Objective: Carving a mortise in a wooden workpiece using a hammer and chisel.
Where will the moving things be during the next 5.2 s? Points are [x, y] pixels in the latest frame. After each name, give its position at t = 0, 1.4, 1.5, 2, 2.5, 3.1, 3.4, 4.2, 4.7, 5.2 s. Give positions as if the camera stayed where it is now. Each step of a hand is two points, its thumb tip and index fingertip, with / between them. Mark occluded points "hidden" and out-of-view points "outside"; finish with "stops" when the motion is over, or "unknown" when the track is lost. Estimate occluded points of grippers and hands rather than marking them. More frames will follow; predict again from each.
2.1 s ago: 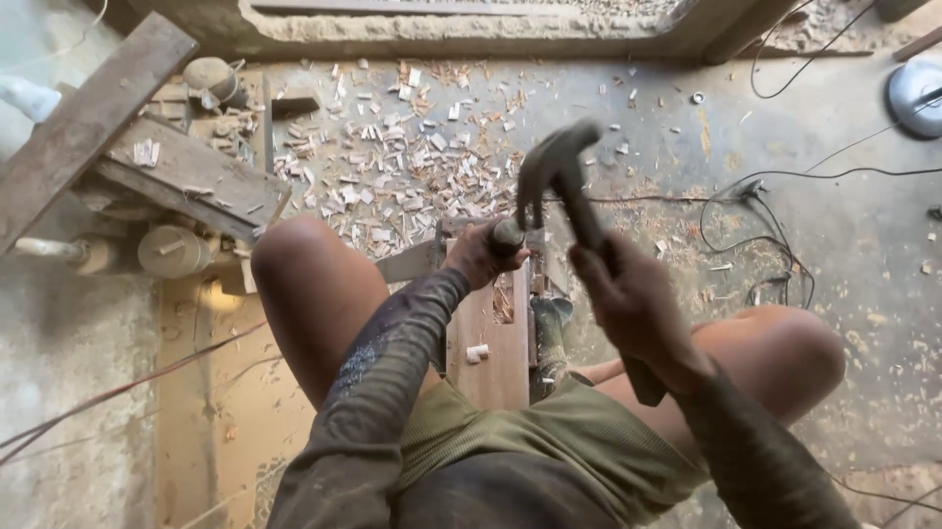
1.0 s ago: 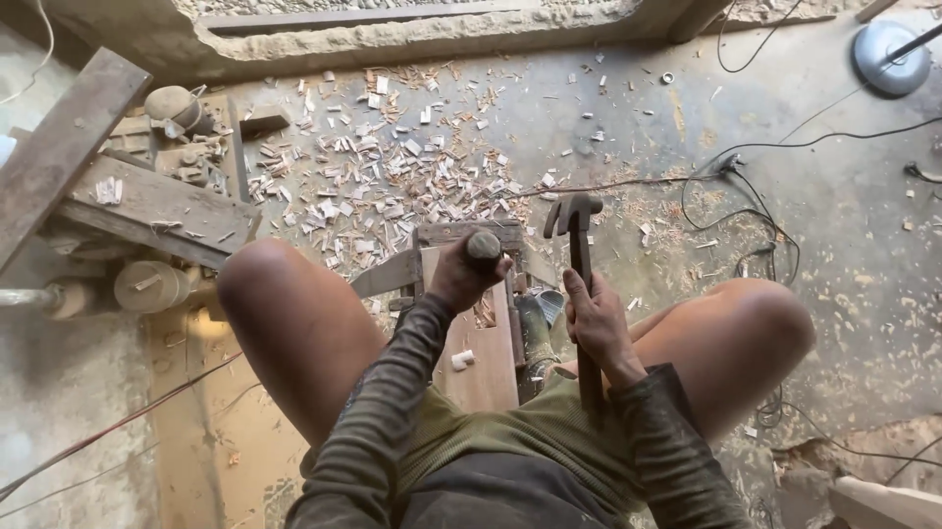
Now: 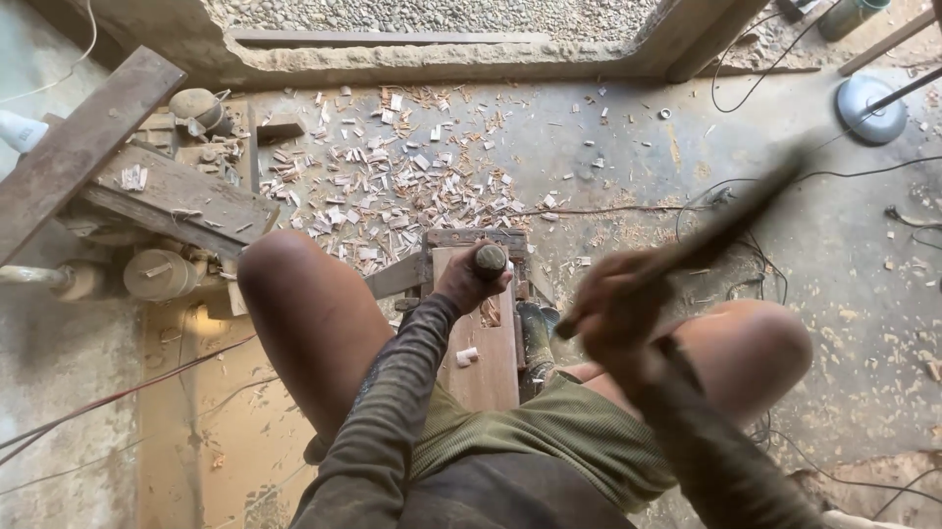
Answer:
claw hammer: [706, 240] [578, 291] [574, 295] [571, 283] [531, 323] [540, 298] [601, 283] [600, 282] [588, 261] [560, 267]
wood chisel: [489, 266] [489, 290] [493, 293] [491, 290] [490, 302] [492, 298] [488, 272] [481, 253] [505, 261] [508, 266]
left hand: [509, 277]/[501, 256] [511, 303]/[507, 289] [512, 301]/[509, 287] [512, 301]/[507, 288] [513, 303]/[507, 285] [507, 283]/[498, 274] [515, 263]/[518, 244] [513, 251]/[500, 240] [534, 264]/[524, 247] [533, 268]/[527, 242]
right hand: [583, 284]/[576, 282] [571, 296]/[566, 318] [568, 298]/[563, 319] [566, 295]/[556, 305] [533, 356]/[547, 353] [546, 332]/[559, 331] [590, 288]/[581, 303] [597, 281]/[585, 305] [582, 282]/[573, 289] [562, 297]/[574, 301]

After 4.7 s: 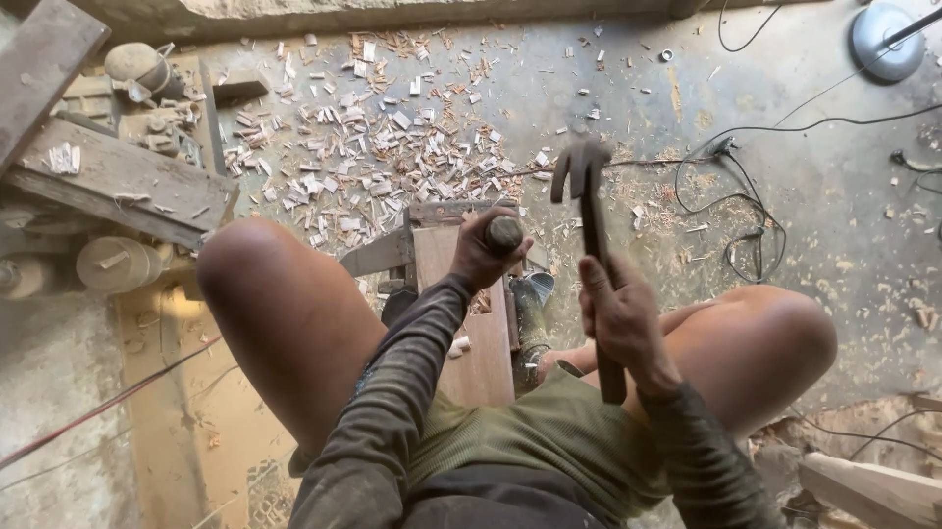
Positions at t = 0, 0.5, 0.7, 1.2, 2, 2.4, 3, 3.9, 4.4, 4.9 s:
claw hammer: [595, 242] [563, 249] [828, 187] [587, 267] [601, 262] [585, 252] [615, 211] [666, 218] [661, 205] [618, 221]
wood chisel: [500, 240] [503, 243] [503, 239] [471, 263] [451, 253] [470, 248] [494, 244] [484, 260] [446, 247] [480, 263]
left hand: [532, 241]/[520, 224] [531, 244]/[524, 216] [532, 243]/[520, 229] [507, 264]/[497, 251] [490, 248]/[478, 239] [508, 245]/[494, 239] [525, 244]/[513, 234] [516, 259]/[503, 249] [480, 239]/[469, 235] [513, 258]/[503, 250]
right hand: [589, 267]/[577, 273] [566, 283]/[579, 286] [720, 262]/[689, 282] [577, 280]/[583, 290] [593, 269]/[589, 288] [579, 269]/[576, 288] [579, 273]/[592, 260] [636, 292]/[630, 284] [635, 267]/[620, 263] [607, 293]/[588, 268]

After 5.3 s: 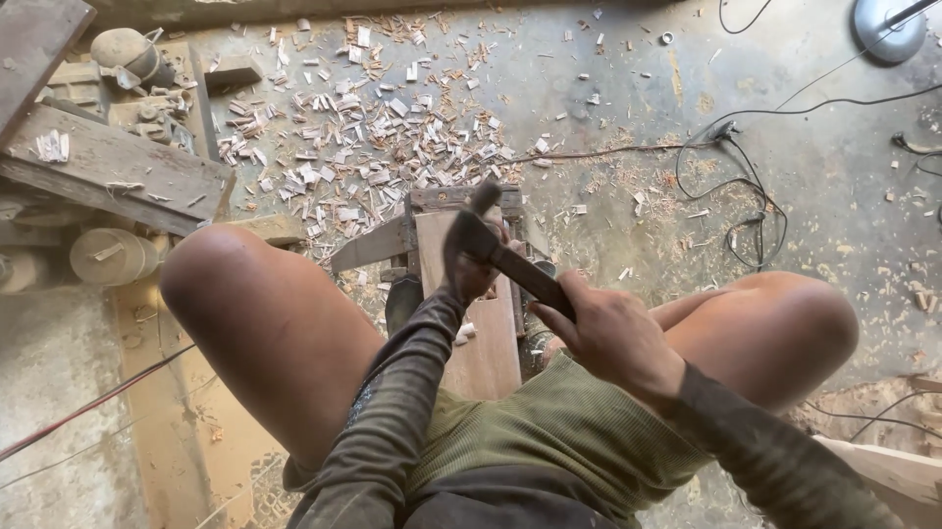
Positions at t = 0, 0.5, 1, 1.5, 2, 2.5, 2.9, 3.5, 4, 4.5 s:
claw hammer: [523, 272] [579, 257] [776, 287] [596, 237] [597, 226] [587, 241] [583, 225] [738, 200] [580, 256] [591, 249]
wood chisel: [477, 262] [508, 238] [511, 234] [472, 199] [461, 255] [475, 257] [485, 254] [491, 248] [486, 277] [480, 272]
left hand: [516, 247]/[506, 236] [532, 250]/[522, 227] [536, 242]/[527, 219] [493, 193]/[489, 187] [498, 251]/[488, 244] [509, 252]/[499, 247] [514, 250]/[503, 247] [516, 252]/[508, 238] [518, 281]/[507, 271] [513, 271]/[505, 263]
right hand: [540, 313]/[559, 304] [568, 290]/[586, 282] [581, 284]/[603, 291] [585, 263]/[591, 278] [591, 249]/[582, 264] [581, 264]/[573, 279] [581, 286]/[581, 280] [635, 295]/[641, 290] [574, 290]/[578, 295] [583, 275]/[584, 293]

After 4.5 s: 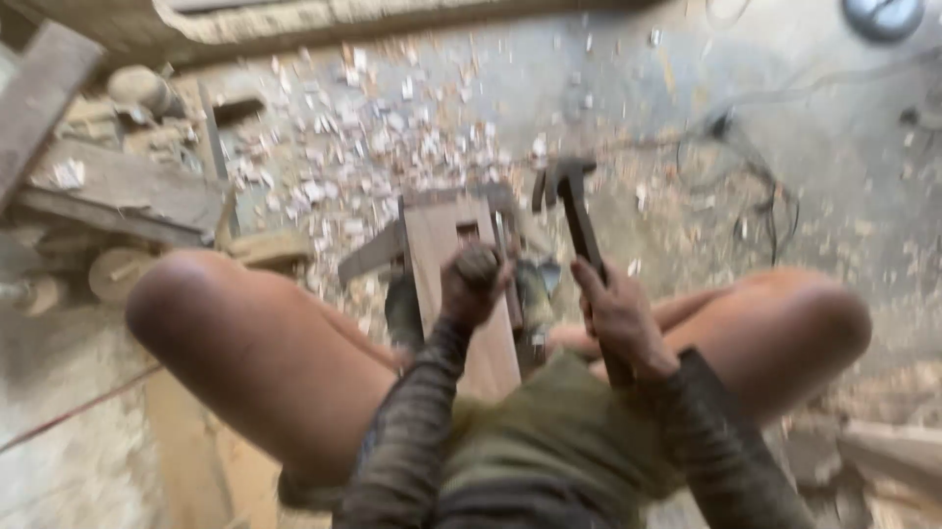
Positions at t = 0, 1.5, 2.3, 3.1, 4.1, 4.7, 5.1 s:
claw hammer: [581, 238] [824, 251] [590, 229] [574, 232] [554, 247] [530, 289] [592, 238]
wood chisel: [477, 270] [487, 257] [469, 257] [470, 255] [481, 256] [474, 223] [469, 203]
left hand: [510, 267]/[500, 260] [514, 256]/[505, 243] [502, 257]/[484, 241] [498, 251]/[488, 239] [508, 256]/[496, 234] [529, 270]/[510, 260] [503, 193]/[485, 188]
right hand: [575, 263]/[580, 283] [611, 310]/[629, 288] [587, 254]/[584, 279] [574, 256]/[572, 278] [567, 303]/[583, 293] [553, 325]/[571, 312] [588, 281]/[586, 295]

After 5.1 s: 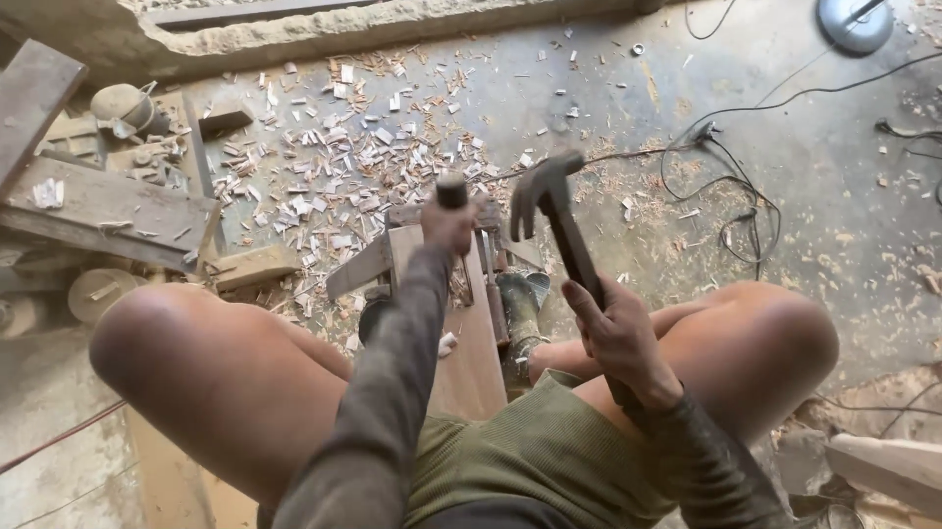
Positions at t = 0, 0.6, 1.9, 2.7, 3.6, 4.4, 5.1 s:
claw hammer: [571, 247] [590, 220] [582, 251] [566, 237] [513, 318] [562, 251] [552, 240]
wood chisel: [453, 213] [408, 216] [468, 297] [471, 306] [478, 295] [464, 293] [443, 224]
left hand: [487, 203]/[469, 198] [447, 210]/[425, 208] [504, 295]/[494, 290] [496, 304]/[492, 296] [502, 300]/[495, 283] [498, 295]/[486, 289] [474, 205]/[460, 211]
right hand: [567, 290]/[567, 303] [587, 251]/[578, 279] [586, 266]/[579, 296] [573, 315]/[569, 307] [535, 340]/[540, 333] [563, 275]/[557, 298] [554, 257]/[546, 286]

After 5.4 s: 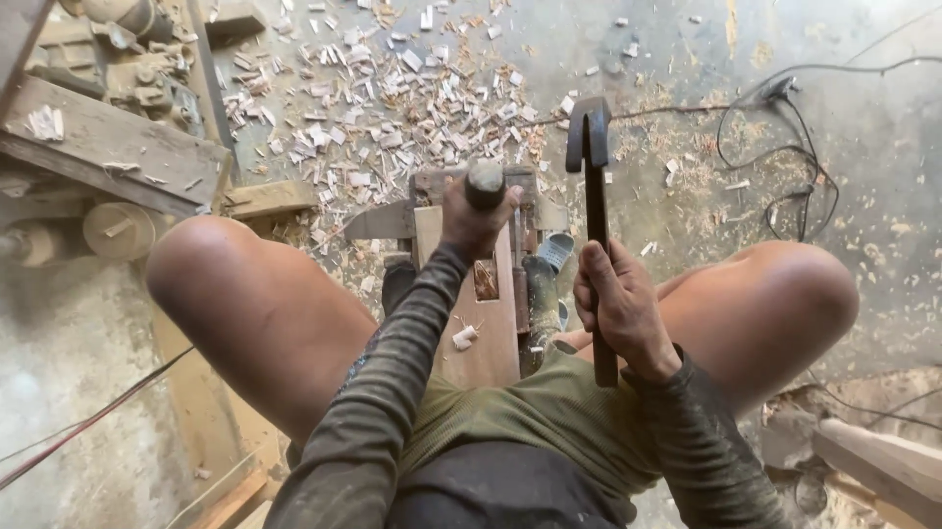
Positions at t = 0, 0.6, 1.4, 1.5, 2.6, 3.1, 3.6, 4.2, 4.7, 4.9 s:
claw hammer: [596, 217] [637, 216] [808, 141] [648, 159] [586, 47] [611, 15] [640, 205] [619, 234] [629, 236] [629, 229]
wood chisel: [483, 198] [494, 218] [496, 211] [497, 212] [485, 200] [481, 201] [511, 225] [462, 205] [474, 223] [472, 219]
left hand: [517, 188]/[506, 186] [527, 209]/[515, 206] [521, 203]/[512, 193] [522, 204]/[513, 191] [505, 188]/[494, 186] [503, 190]/[489, 187] [545, 229]/[534, 189] [507, 188]/[483, 191] [507, 218]/[495, 212] [504, 214]/[494, 208]
right hand: [595, 252]/[584, 275] [619, 277]/[597, 276] [889, 161]/[802, 117] [632, 200]/[610, 189] [509, 145]/[517, 151] [531, 125]/[540, 136] [617, 211]/[618, 227] [605, 248]/[601, 259] [612, 260]/[605, 267] [609, 264]/[606, 263]

